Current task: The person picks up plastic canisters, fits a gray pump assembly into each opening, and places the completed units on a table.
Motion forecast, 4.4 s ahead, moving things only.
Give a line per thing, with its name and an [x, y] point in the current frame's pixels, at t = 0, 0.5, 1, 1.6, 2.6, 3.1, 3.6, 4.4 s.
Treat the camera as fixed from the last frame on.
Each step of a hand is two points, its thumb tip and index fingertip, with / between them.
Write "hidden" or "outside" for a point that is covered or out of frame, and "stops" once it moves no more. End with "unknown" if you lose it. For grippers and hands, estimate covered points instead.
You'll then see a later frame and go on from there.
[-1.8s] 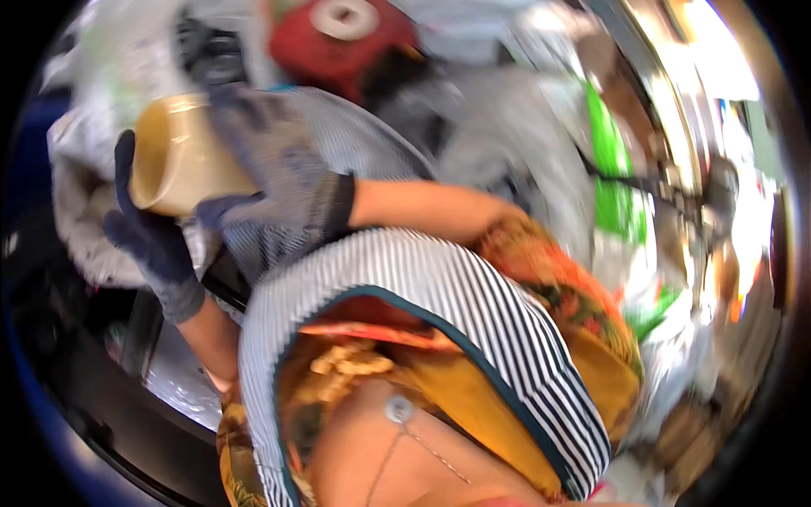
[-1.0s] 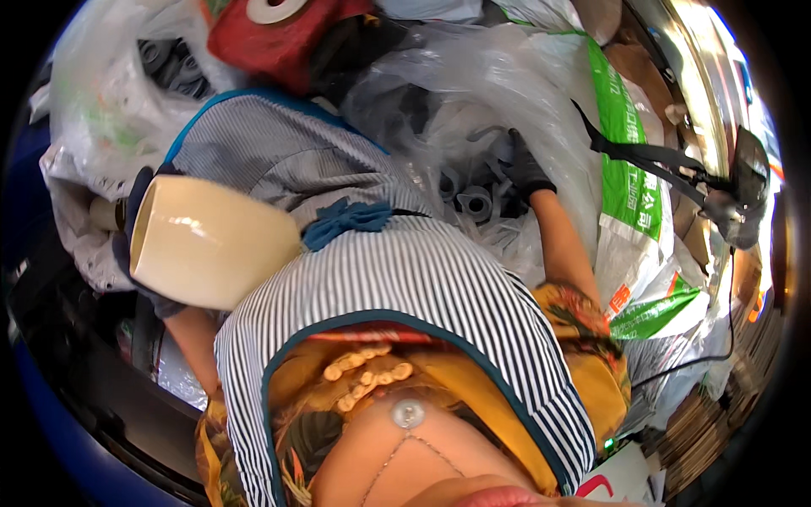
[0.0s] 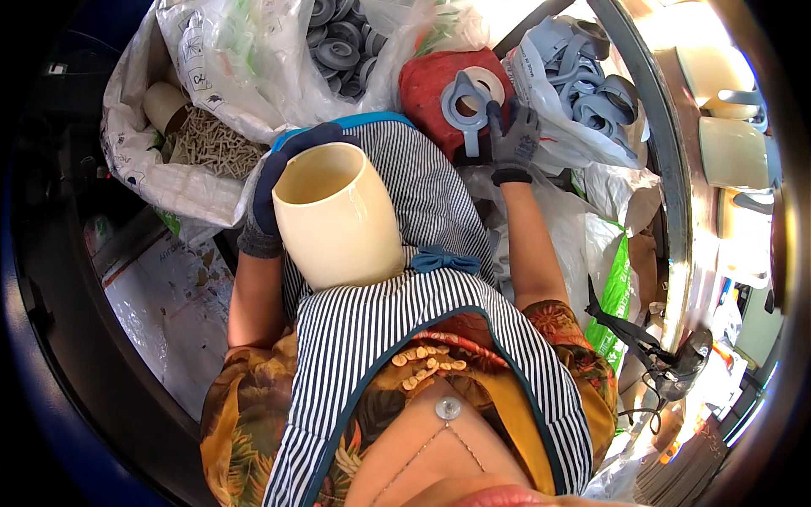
cream plastic canister: [337, 218] [358, 229] [364, 225] [377, 224] [377, 232] [377, 241] [350, 214] [452, 99]
blue-gray spout top with handle: [466, 104] [476, 84] [435, 103] [372, 121] [381, 144] [371, 156] [324, 125] [481, 64]
left hand: [278, 154]/[321, 133] [321, 173]/[339, 146] [331, 172]/[347, 152] [342, 153]/[360, 139] [347, 182]/[355, 138] [346, 194]/[363, 166] [294, 145]/[304, 120] [460, 48]/[458, 15]
right hand: [485, 112]/[507, 100] [511, 113]/[535, 85] [445, 139]/[474, 108] [422, 99]/[422, 123] [427, 135]/[416, 123] [408, 145]/[405, 136] [457, 110]/[478, 85] [534, 39]/[542, 15]

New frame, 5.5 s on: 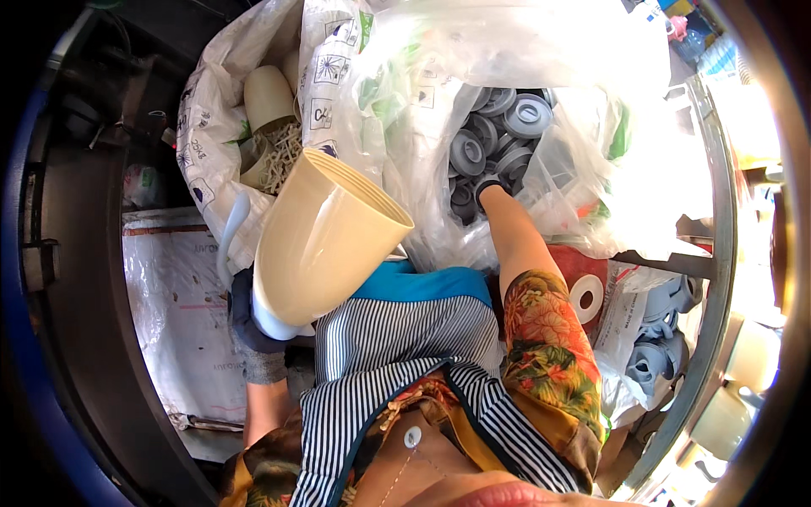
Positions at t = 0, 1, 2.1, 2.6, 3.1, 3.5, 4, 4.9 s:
cream plastic canister: [327, 238] [357, 287] [386, 374] [399, 394] [400, 341] [420, 393] [612, 374] hidden
blue-gray spout top with handle: [269, 314] [267, 336] [274, 349] [283, 370] [273, 351] [356, 371] [710, 339] hidden
round gray base cap: hidden [485, 305] [467, 450] [489, 452] [519, 350] hidden hidden hidden
cream plastic canister: hidden hidden hidden hidden hidden [232, 300] [232, 300] [419, 286]
cream plastic sprue: hidden hidden hidden hidden hidden [230, 295] [230, 295] [372, 380]
left hand: [262, 271]/[271, 250] [240, 310]/[256, 291] [279, 299]/[305, 307] [279, 318]/[303, 328] [268, 301]/[295, 298] [379, 363]/[391, 319] [268, 267]/[265, 242] [349, 425]/[358, 408]
right hand: [472, 184]/[472, 178] [484, 313]/[504, 282] [447, 446]/[453, 450] [528, 483]/[575, 375] [592, 387]/[590, 336] [540, 355]/[555, 314] [654, 429]/[672, 410] [405, 382]/[473, 310]

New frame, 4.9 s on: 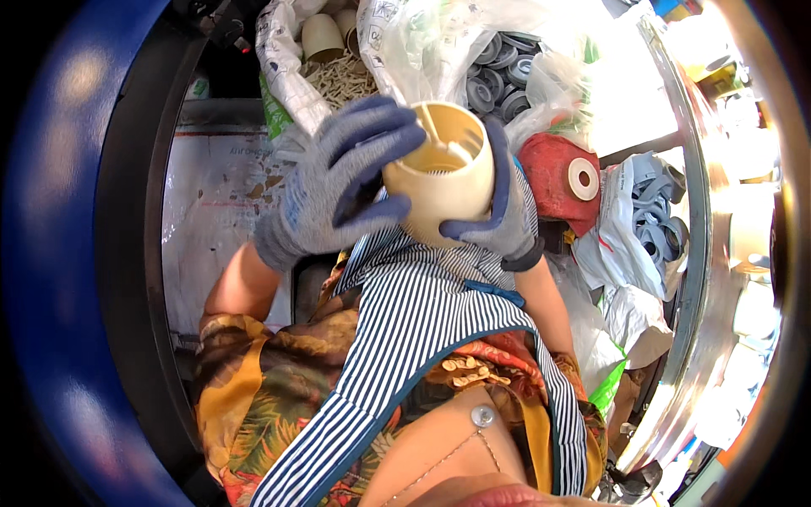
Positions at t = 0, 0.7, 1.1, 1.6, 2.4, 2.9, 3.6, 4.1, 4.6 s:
cream plastic canister: [440, 174] [444, 191] [433, 195] [394, 190] [422, 217] [427, 215] [434, 214] [449, 217] [452, 212]
blue-gray spout top with handle: hidden hidden hidden hidden [561, 265] [508, 180] [502, 205] [494, 138] [494, 143]
cream plastic sprue: [433, 133] [439, 152] hidden hidden hidden hidden hidden hidden hidden
left hand: [405, 213]/[424, 151] [441, 213]/[440, 175] [350, 71]/[357, 50] [451, 111]/[471, 129] [462, 146]/[483, 150] [441, 145]/[471, 151] [445, 165]/[461, 149] [451, 123]/[471, 142] [465, 130]/[482, 137]
right hand: [445, 218]/[498, 128] [430, 242]/[483, 150] [434, 247]/[487, 152] [528, 283]/[535, 268] [575, 274]/[583, 256] [542, 176]/[543, 158] [498, 241]/[537, 215] [547, 159]/[533, 153] [543, 162]/[532, 156]

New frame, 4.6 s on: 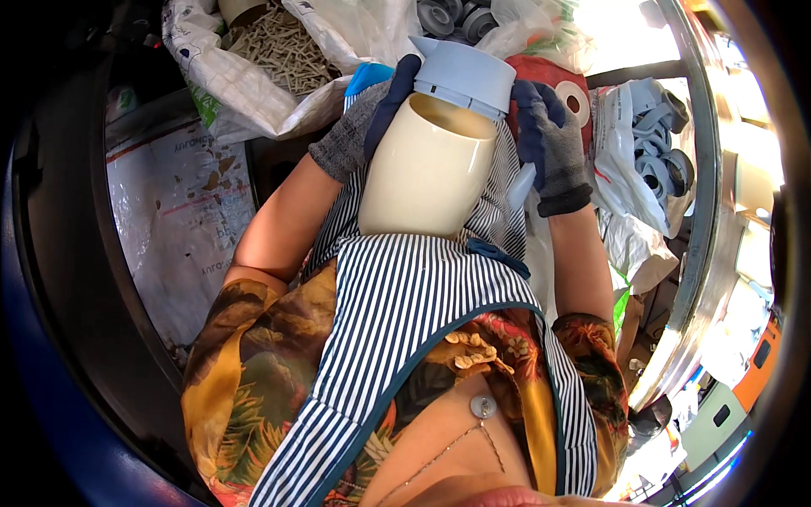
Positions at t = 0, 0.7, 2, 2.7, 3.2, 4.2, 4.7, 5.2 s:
cream plastic canister: [427, 166] [423, 178] [545, 96] outside outside [358, 122] [384, 176] [395, 195]
blue-gray spout top with handle: [465, 76] [439, 97] [596, 83] [389, 24] [391, 55] [249, 174] [259, 175] [277, 182]
round gray base cap: hidden hidden hidden hidden hidden [514, 121] [516, 179] [499, 190]
left hand: [424, 72]/[449, 73] [416, 121]/[424, 88] [614, 42]/[623, 31] outside [365, 28]/[371, 21] [230, 116]/[253, 111] [274, 94]/[298, 111] [372, 133]/[401, 108]
right hand: [527, 95]/[513, 87] [503, 115]/[494, 90] [671, 120]/[677, 103] [449, 53]/[445, 38] [452, 32]/[457, 22] [515, 121]/[526, 91] [495, 200]/[514, 166] [492, 228]/[490, 211]

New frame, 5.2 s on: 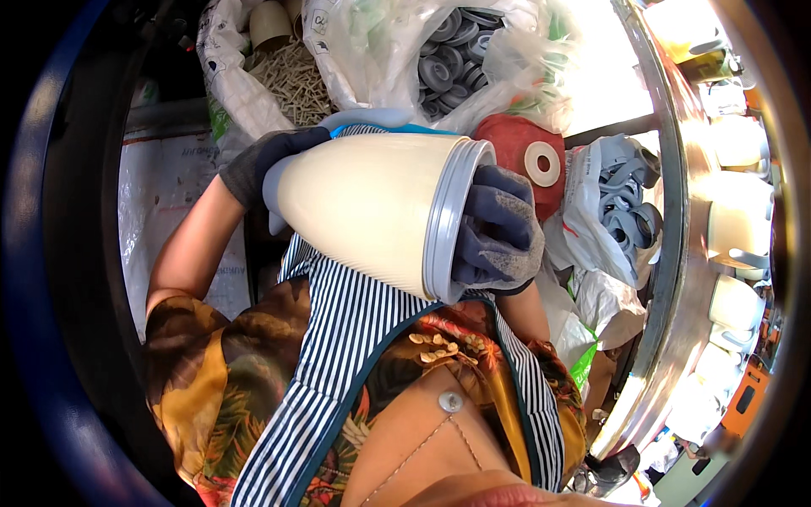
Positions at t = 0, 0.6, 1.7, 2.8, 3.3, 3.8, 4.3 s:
cream plastic canister: [365, 209] [382, 221] [421, 170] [706, 283] [747, 226] stops
blue-gray spout top with handle: [275, 188] [285, 189] [309, 154] [754, 315] hidden hidden hidden
round gray base cap: [456, 221] [463, 238] [515, 197] hidden hidden hidden hidden
cream plastic canister: hidden hidden [220, 170] hidden [223, 166] [399, 109] [430, 91]
left hand: [356, 161]/[383, 144] [345, 159]/[370, 148] [316, 95]/[327, 105] [216, 137]/[203, 135] [200, 166]/[209, 162] [318, 141]/[339, 121] [437, 143]/[450, 91]
right hand: [449, 256]/[445, 235] [451, 279]/[447, 265] [522, 214]/[532, 135] [724, 352]/[724, 336] [688, 220]/[711, 226] [404, 193]/[486, 86] [399, 156]/[465, 110]

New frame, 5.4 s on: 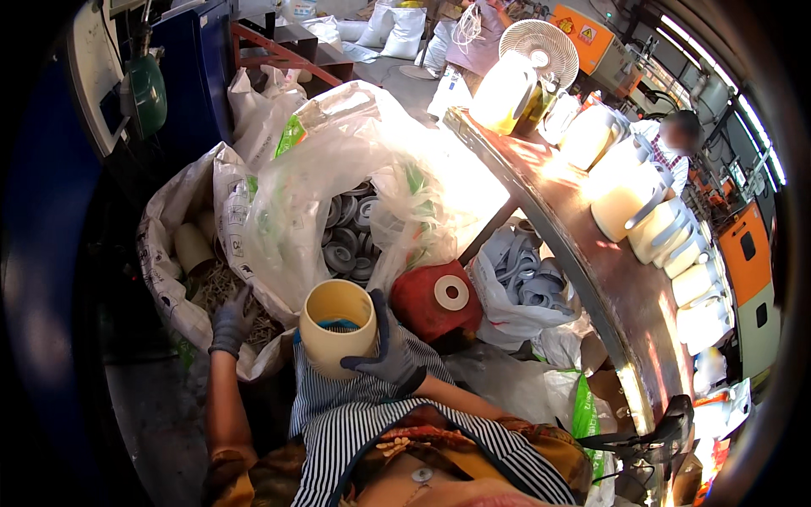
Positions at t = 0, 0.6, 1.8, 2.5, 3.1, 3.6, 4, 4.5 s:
cream plastic canister: [338, 328] [415, 348] [347, 392] [342, 371] [350, 365] [335, 369] [330, 371] [344, 367]
blue-gray spout top with handle: hidden hidden hidden hidden [392, 290] [373, 289] [399, 256] [454, 265]
left hand: [252, 300]/[247, 282] [363, 342]/[352, 305] [317, 336]/[345, 318] [284, 317]/[314, 301] [321, 327]/[335, 310] [298, 337]/[310, 318] [311, 344]/[309, 320] [313, 338]/[324, 315]
right hand: [343, 363]/[376, 294] [407, 384]/[458, 312] [443, 465]/[451, 454] [460, 283]/[460, 258] [415, 301]/[430, 282] [380, 302]/[386, 293] [409, 275]/[413, 264] [450, 278]/[471, 263]

